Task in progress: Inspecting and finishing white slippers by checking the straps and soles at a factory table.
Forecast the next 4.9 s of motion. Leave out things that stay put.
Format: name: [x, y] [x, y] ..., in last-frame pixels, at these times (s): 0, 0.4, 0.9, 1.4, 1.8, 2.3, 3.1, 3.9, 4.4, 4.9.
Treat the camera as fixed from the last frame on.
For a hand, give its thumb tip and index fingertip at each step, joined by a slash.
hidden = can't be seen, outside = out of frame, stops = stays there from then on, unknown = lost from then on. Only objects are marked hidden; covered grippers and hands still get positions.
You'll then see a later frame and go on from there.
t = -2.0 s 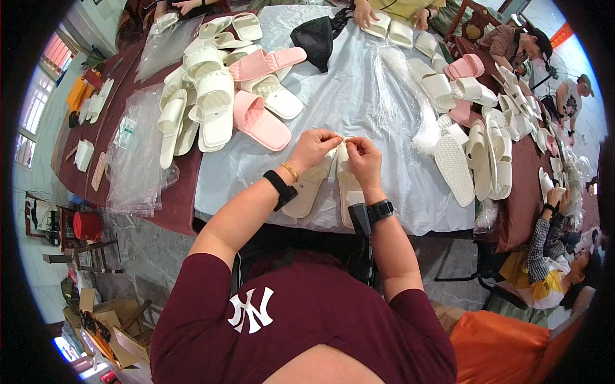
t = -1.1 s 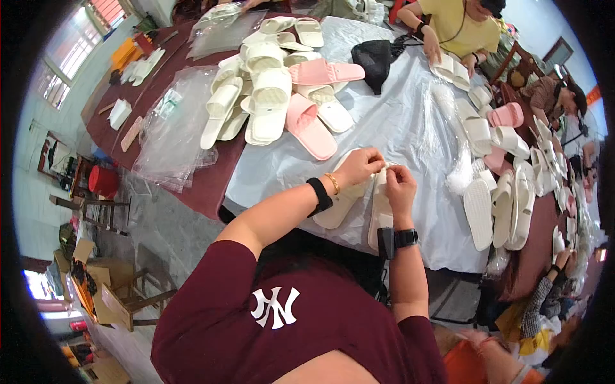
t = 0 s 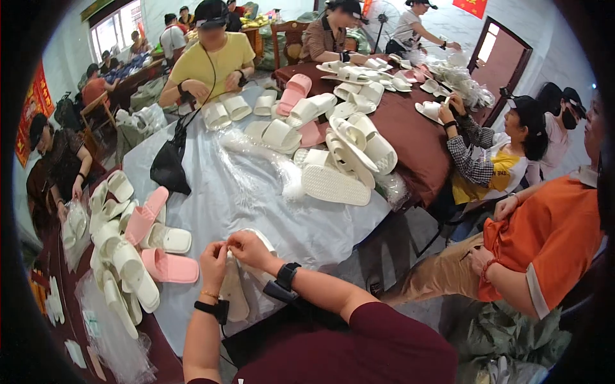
white slipper with bumpy insole: [234, 288] [234, 288] [234, 288] [234, 288] [219, 275] [176, 264] [133, 281] stops
white slipper with bumpy insole: [263, 254] [263, 254] [263, 254] [259, 262] [252, 270] [212, 265] hidden hidden hidden hidden
white slipper with smooth insole: [348, 161] [348, 161] [348, 161] [348, 161] [348, 161] [348, 161] [348, 161] [348, 161] [331, 122] [228, 265]
white slipper with smooth insole: [357, 146] [357, 146] [357, 146] [357, 146] [357, 146] [357, 146] [357, 146] [357, 146] [366, 119] [249, 234]
left hand: [225, 248]/[225, 247] [224, 250]/[224, 251] [224, 254]/[223, 254] [212, 271]/[209, 269] [241, 274]/[232, 280] [184, 274]/[186, 276] [129, 222]/[129, 214] [171, 271]/[173, 264] [221, 275]/[220, 265] [237, 282]/[230, 267]
right hand: [232, 247]/[231, 243] [230, 250]/[230, 247] [231, 253]/[231, 250] [251, 237]/[251, 225] [258, 253]/[260, 249] [289, 239]/[285, 242] [195, 317]/[179, 296] [348, 167]/[358, 151] [390, 156]/[393, 147] [295, 255]/[291, 242]

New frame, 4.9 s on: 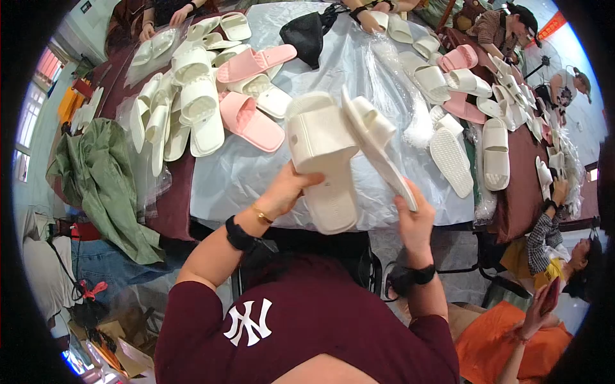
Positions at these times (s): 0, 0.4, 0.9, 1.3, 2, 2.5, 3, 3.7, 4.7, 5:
white slipper with smooth insole: [322, 158] [297, 175] [301, 168] [304, 179] stops
white slipper with smooth insole: [378, 146] [349, 166] [351, 168] [354, 176] stops
thin plastic loop tie: hidden hidden hidden hidden hidden [361, 224] [351, 206] [322, 201] [297, 167] [311, 161]
left hand: [321, 180]/[321, 161] [287, 183]/[279, 168] [290, 180]/[280, 154] [286, 189]/[281, 165] [281, 176]/[278, 157] [354, 227]/[360, 221] [330, 203]/[335, 204] [280, 164]/[287, 161] [288, 137]/[284, 138] [310, 134]/[299, 136]
right hand: [397, 197]/[401, 182] [345, 212]/[360, 181] [368, 161]/[377, 143] [382, 169]/[380, 152] [417, 152]/[419, 154] [369, 232]/[370, 231] [366, 216]/[365, 211] [362, 234]/[362, 236] [313, 188]/[308, 192] [312, 182]/[306, 186]

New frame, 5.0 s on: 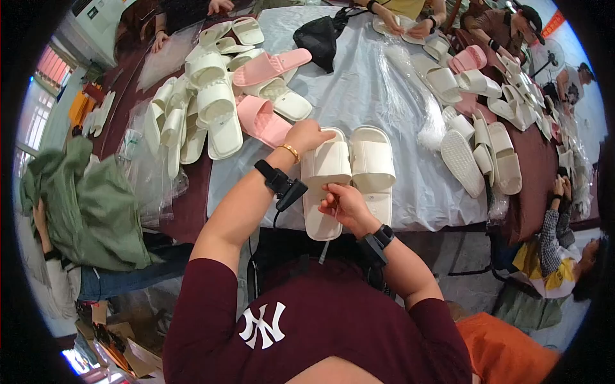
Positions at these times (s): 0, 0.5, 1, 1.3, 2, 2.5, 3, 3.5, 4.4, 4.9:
thin plastic loop tie: [329, 163] [339, 171] [347, 173] [363, 162] [372, 149] [365, 132] [351, 130] [350, 131] [351, 133] [346, 136]
left hand: [327, 137]/[316, 139] [327, 128]/[324, 132] [346, 127]/[344, 128] [363, 131]/[361, 132] [374, 136]/[370, 133] [354, 126]/[354, 129] [346, 130]/[346, 129] [346, 132]/[347, 132] [347, 134]/[347, 134] [344, 136]/[344, 136]
right hand: [329, 184]/[323, 189] [374, 202]/[365, 192] [356, 215]/[347, 219] [369, 187]/[364, 193] [369, 174]/[365, 181] [376, 139]/[376, 132] [357, 135]/[355, 133] [355, 138]/[354, 134] stops

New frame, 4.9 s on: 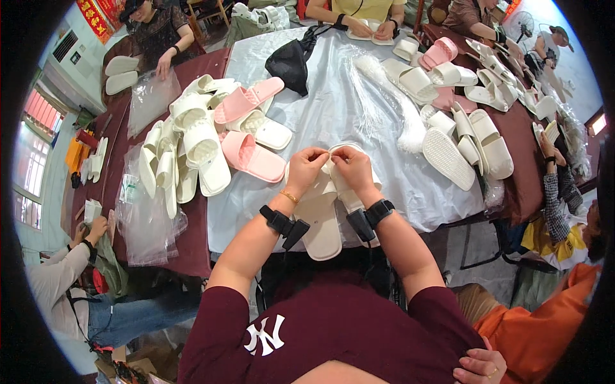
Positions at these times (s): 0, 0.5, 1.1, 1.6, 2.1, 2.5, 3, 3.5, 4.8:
white slipper with smooth insole: [318, 205] [318, 205] [318, 205] [318, 205] [318, 205] [318, 205] [318, 205] [318, 205] [226, 150]
white slipper with smooth insole: [354, 192] [354, 192] [354, 192] [354, 192] [354, 192] [354, 192] [354, 192] [354, 192] [274, 165]
left hand: [327, 154]/[328, 154] [324, 155]/[323, 156] [331, 152]/[331, 151] [330, 155]/[331, 155] [331, 156]/[331, 155] [333, 164]/[333, 163] [334, 158]/[331, 154] [338, 167]/[334, 165] [234, 168]/[236, 162]
right hand: [335, 157]/[336, 154] [332, 157]/[331, 154] [339, 154]/[338, 151] [337, 156]/[338, 154] [339, 157]/[340, 154] [339, 163]/[338, 154] [340, 160]/[340, 156] [340, 167]/[340, 163] [389, 190]/[381, 192]

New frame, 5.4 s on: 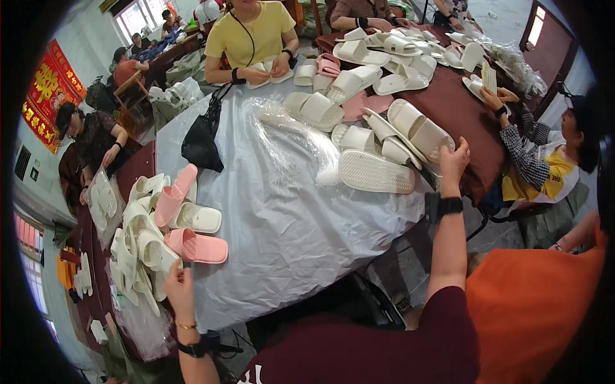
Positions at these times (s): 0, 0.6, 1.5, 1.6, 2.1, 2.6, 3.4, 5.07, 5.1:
white slipper with smooth insole: [156, 252] [141, 248] [141, 248] [141, 248] [141, 248] [141, 248] hidden hidden hidden
white slipper with bumpy insole: [421, 130] [436, 122] [286, 251] [288, 246] stops
white slipper with bumpy insole: hidden [396, 93] [391, 108] [391, 111] [406, 101] [251, 257] [262, 262] stops
left hand: [184, 269]/[177, 259] [242, 283]/[237, 274] [270, 269]/[271, 264] [273, 269]/[273, 264] [278, 275]/[277, 269] [258, 274]/[251, 261] [262, 282]/[242, 265] [283, 307]/[285, 305] [277, 311]/[279, 309]
right hand: [449, 147]/[460, 139] [466, 137]/[464, 133] [398, 127]/[401, 122] [413, 120]/[417, 116] [428, 107]/[431, 114] [294, 275]/[294, 277] [320, 230]/[318, 215] [322, 183]/[318, 178] [321, 182]/[318, 177]

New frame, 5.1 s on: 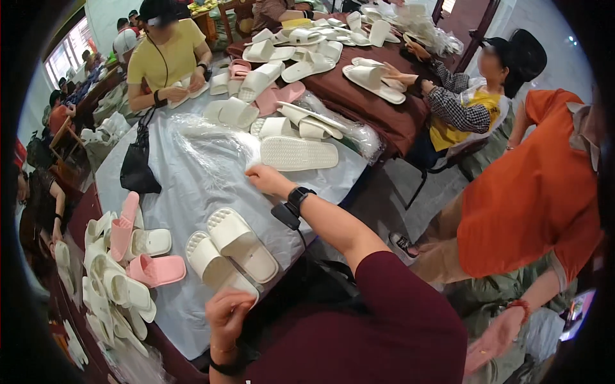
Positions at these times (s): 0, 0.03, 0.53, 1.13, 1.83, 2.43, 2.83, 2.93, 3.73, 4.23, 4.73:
thin plastic loop tie: hidden hidden [239, 287] [212, 268] [210, 255] [228, 249] [229, 252] [228, 245] [228, 239] [219, 231] [213, 232]
left hand: [250, 299]/[251, 297] [245, 305]/[246, 303] [231, 289]/[238, 290] [190, 260]/[189, 256] [193, 235]/[195, 236] [215, 223]/[216, 223] [217, 231]/[217, 233] [217, 230]/[218, 232] [221, 233]/[223, 230] [207, 235]/[208, 231] [210, 234]/[211, 230]
right hand: [252, 179]/[248, 176] [252, 179]/[248, 175] [245, 282]/[244, 286] [236, 275]/[240, 282] [229, 270]/[231, 274] [259, 279]/[255, 280] [252, 279]/[251, 277] [251, 268]/[250, 266] [250, 259]/[249, 255] [235, 235]/[230, 227] [217, 234]/[215, 231]

